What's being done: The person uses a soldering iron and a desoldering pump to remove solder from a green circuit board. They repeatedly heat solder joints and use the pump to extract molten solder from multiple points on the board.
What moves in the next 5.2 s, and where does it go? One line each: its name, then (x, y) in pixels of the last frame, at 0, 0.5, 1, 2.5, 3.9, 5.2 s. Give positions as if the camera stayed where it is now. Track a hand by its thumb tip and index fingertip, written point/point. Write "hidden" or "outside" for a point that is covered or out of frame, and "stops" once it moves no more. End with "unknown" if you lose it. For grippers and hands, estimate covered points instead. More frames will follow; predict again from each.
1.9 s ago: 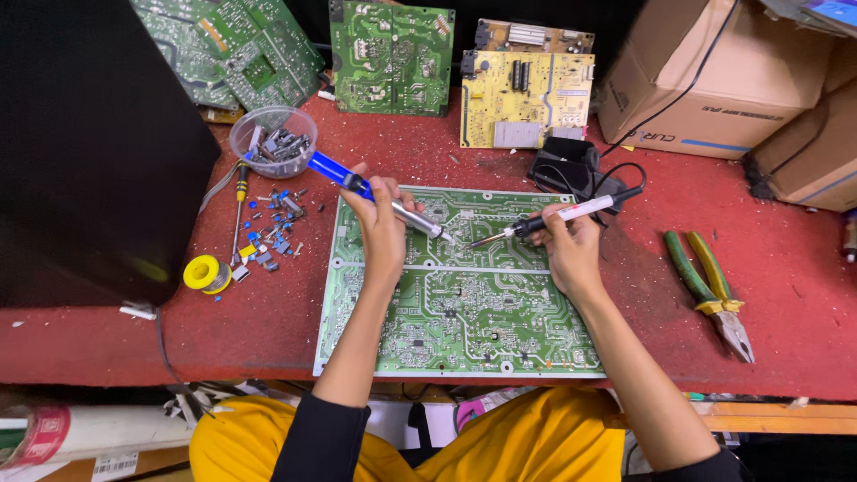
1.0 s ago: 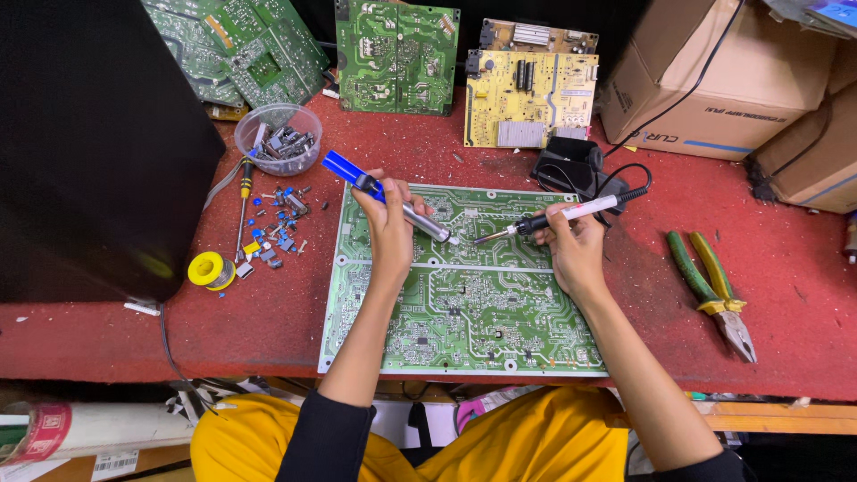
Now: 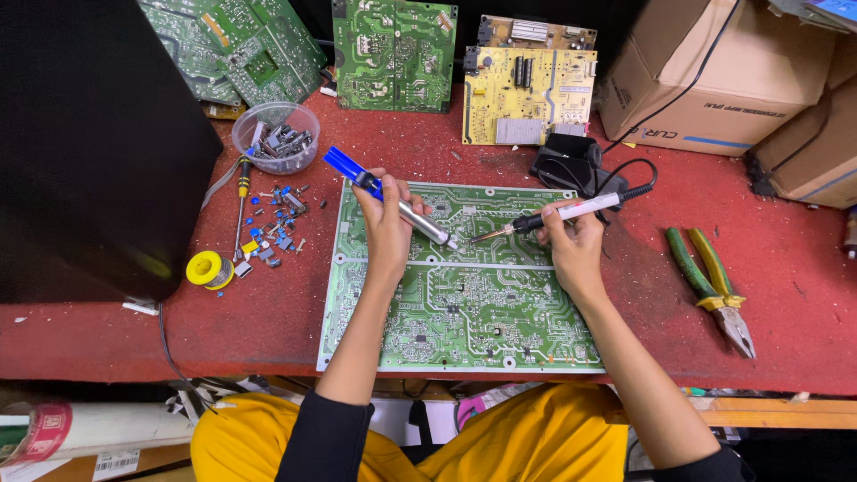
blue and silver desoldering pump: (391, 199) (405, 199) (436, 201) (387, 200) (384, 219) (388, 206)
left hand: (385, 179)/(386, 171) (413, 190)/(408, 177) (452, 199)/(449, 188) (404, 192)/(395, 181) (318, 186)/(369, 200) (363, 176)/(383, 179)

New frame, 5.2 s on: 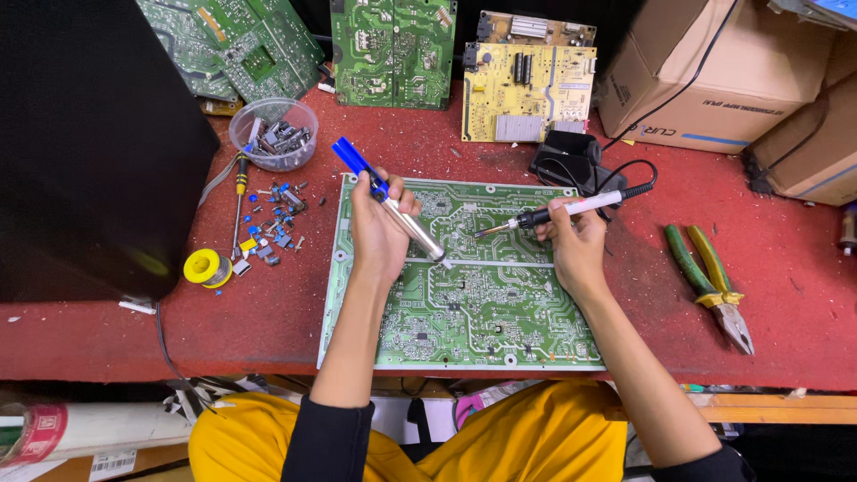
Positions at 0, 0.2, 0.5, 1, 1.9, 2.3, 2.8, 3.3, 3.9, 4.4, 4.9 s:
white-handled soldering iron: (561, 210) (560, 211) (559, 212) (556, 212) (558, 211) (559, 213) (556, 213) (557, 212) (556, 212) (550, 222) (527, 182)
left hand: (364, 173)/(384, 176) (385, 172)/(390, 166) (403, 179)/(398, 168) (403, 180)/(398, 170) (403, 179)/(400, 171) (402, 179)/(399, 171) (401, 182)/(398, 173) (400, 183)/(397, 174) (401, 182)/(398, 175) (396, 180)/(394, 173) (389, 180)/(385, 175)
right hand: (553, 201)/(550, 202) (550, 202)/(547, 203) (550, 204)/(549, 204) (546, 202)/(543, 203) (541, 208)/(543, 205) (543, 206)/(544, 208) (543, 204)/(542, 204) (545, 203)/(543, 205) (545, 204)/(545, 204) (519, 224)/(527, 222) (509, 186)/(514, 181)

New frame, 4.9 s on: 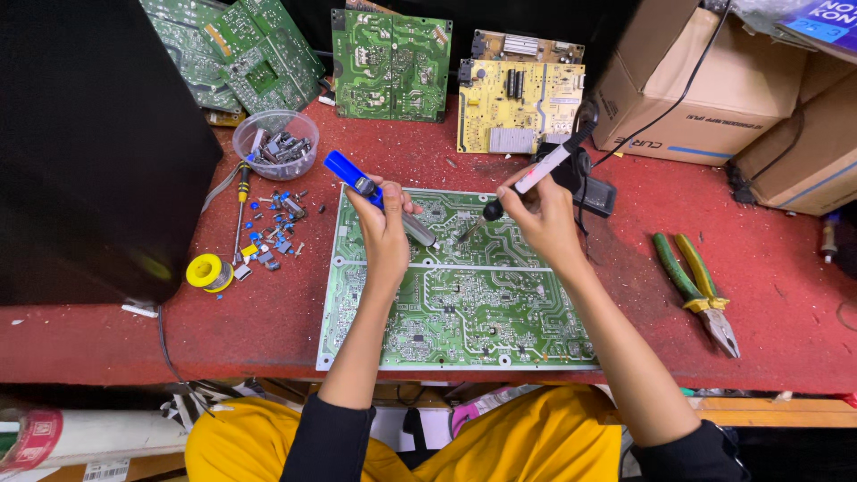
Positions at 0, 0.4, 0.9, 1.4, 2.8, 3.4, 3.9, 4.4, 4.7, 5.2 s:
blue and silver desoldering pump: (383, 201) (388, 200) (407, 204) (413, 203) (382, 199) (366, 201) (371, 204) (347, 204) (335, 205) (364, 220)
white-handled soldering iron: (520, 187) (545, 216) (545, 214) (553, 215) (539, 213) (485, 165) (539, 212) (458, 191) (479, 168) (537, 212)
left hand: (389, 184)/(385, 180) (391, 185)/(389, 180) (418, 194)/(409, 182) (428, 195)/(421, 187) (404, 194)/(394, 187) (384, 194)/(373, 187) (386, 194)/(374, 186) (356, 190)/(343, 183) (341, 188)/(327, 181) (274, 203)/(346, 223)
right hand: (503, 192)/(507, 187) (523, 214)/(527, 213) (536, 207)/(534, 209) (543, 204)/(543, 205) (514, 216)/(522, 214) (465, 185)/(470, 177) (521, 216)/(525, 211) (440, 211)/(446, 202) (456, 189)/(468, 181) (528, 205)/(525, 204)

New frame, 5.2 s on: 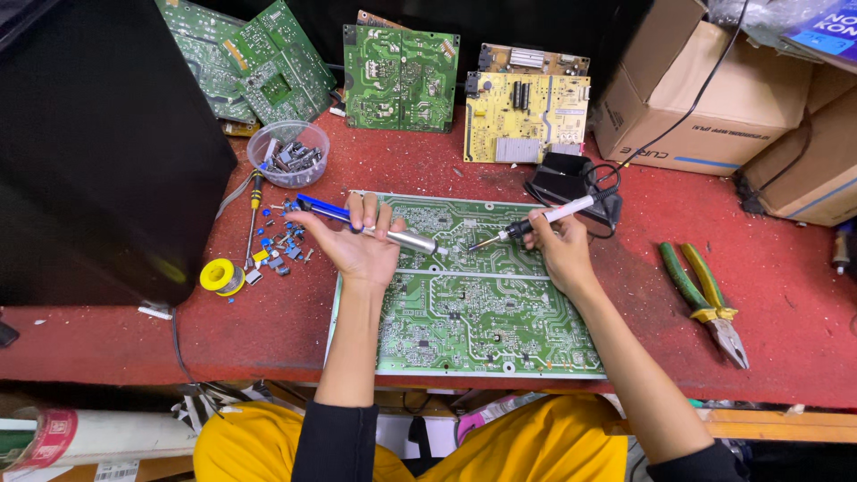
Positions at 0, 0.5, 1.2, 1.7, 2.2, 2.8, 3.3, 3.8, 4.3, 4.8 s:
blue and silver desoldering pump: (371, 226) (381, 218) (425, 209) (429, 212) (426, 214) (425, 221) (424, 225) (422, 232) (438, 242) (424, 233)
white-handled soldering iron: (541, 220) (549, 216) (549, 218) (549, 218) (550, 219) (616, 216) (638, 277) (628, 287) (608, 209) (561, 197)
left hand: (285, 210)/(353, 229) (358, 192)/(360, 200) (441, 206)/(433, 185) (449, 210)/(440, 194) (442, 209)/(439, 203) (446, 219)/(434, 207) (446, 225)/(434, 213) (447, 229)/(435, 218) (465, 235)/(449, 221) (450, 223)/(435, 211)
right hand: (531, 213)/(529, 212) (546, 208)/(542, 210) (547, 208)/(544, 209) (547, 208)/(544, 209) (548, 210)/(545, 210) (614, 203)/(610, 207) (637, 265)/(634, 267) (636, 278)/(629, 279) (611, 196)/(606, 200) (553, 186)/(551, 190)

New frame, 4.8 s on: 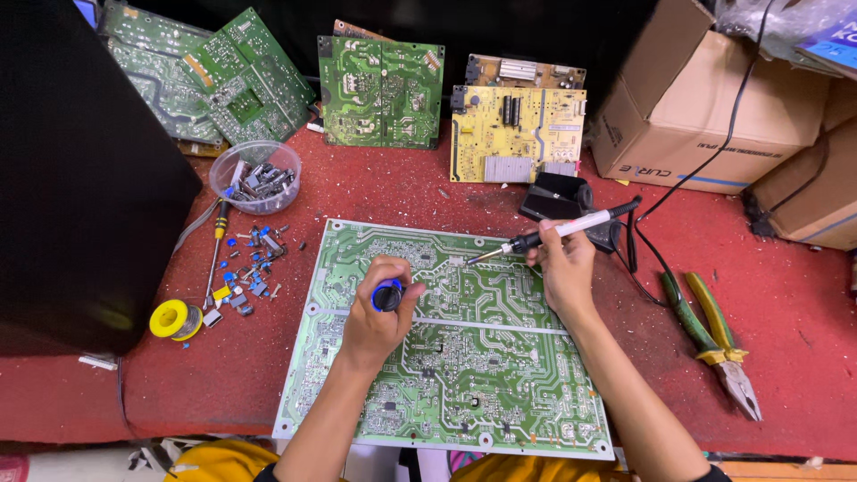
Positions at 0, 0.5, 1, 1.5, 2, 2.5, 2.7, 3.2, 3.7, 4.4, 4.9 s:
blue and silver desoldering pump: (388, 293) (389, 295) (387, 294) (387, 293) (386, 292) (377, 293) (360, 289) (367, 285) (368, 285) (365, 277) (257, 268)
white-handled soldering iron: (552, 234) (543, 237) (545, 238) (546, 239) (550, 241) (545, 255) (540, 261) (534, 265) (532, 265) (534, 263) (542, 257)
left hand: (419, 281)/(401, 267) (420, 282)/(400, 270) (418, 281)/(397, 269) (418, 281)/(398, 267) (418, 280)/(398, 267) (406, 275)/(386, 266) (390, 269)/(367, 261) (395, 273)/(375, 263) (395, 272)/(375, 263) (392, 268)/(370, 260) (244, 229)/(243, 233)
right hand: (543, 222)/(542, 225) (534, 226)/(534, 229) (532, 230)/(533, 231) (534, 233)/(534, 234) (535, 234)/(537, 235) (537, 243)/(533, 246) (529, 250)/(527, 254) (518, 254)/(516, 259) (517, 258)/(516, 259) (520, 253)/(518, 255) (535, 246)/(535, 245)

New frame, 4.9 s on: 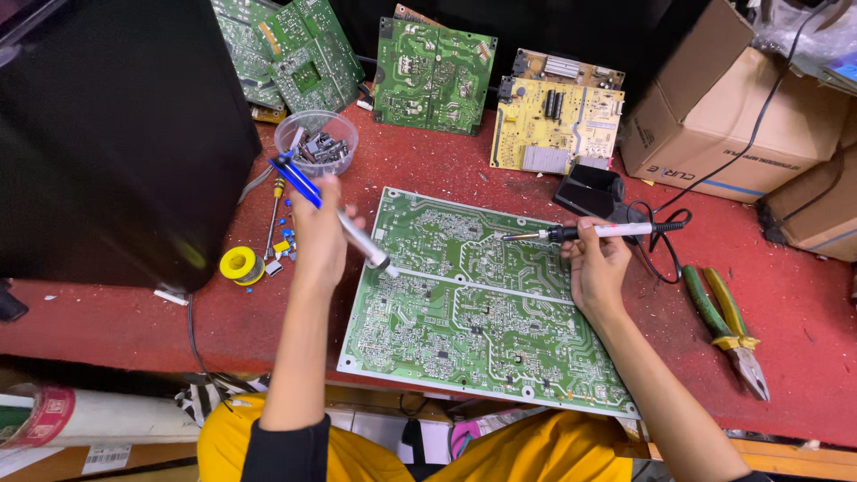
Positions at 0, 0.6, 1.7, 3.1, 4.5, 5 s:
blue and silver desoldering pump: (335, 216) (342, 275) (372, 207) (376, 212) (378, 199) (385, 202)
white-handled soldering iron: (587, 232) (580, 232) (544, 221) stops
left hand: (329, 176)/(324, 182) (365, 257)/(354, 247) (366, 192)/(359, 187) (340, 192)/(362, 192) (382, 189)/(375, 177) (388, 193)/(382, 184)
right hand: (582, 220)/(580, 220) (573, 221)/(572, 222) (532, 210)/(530, 211) stops

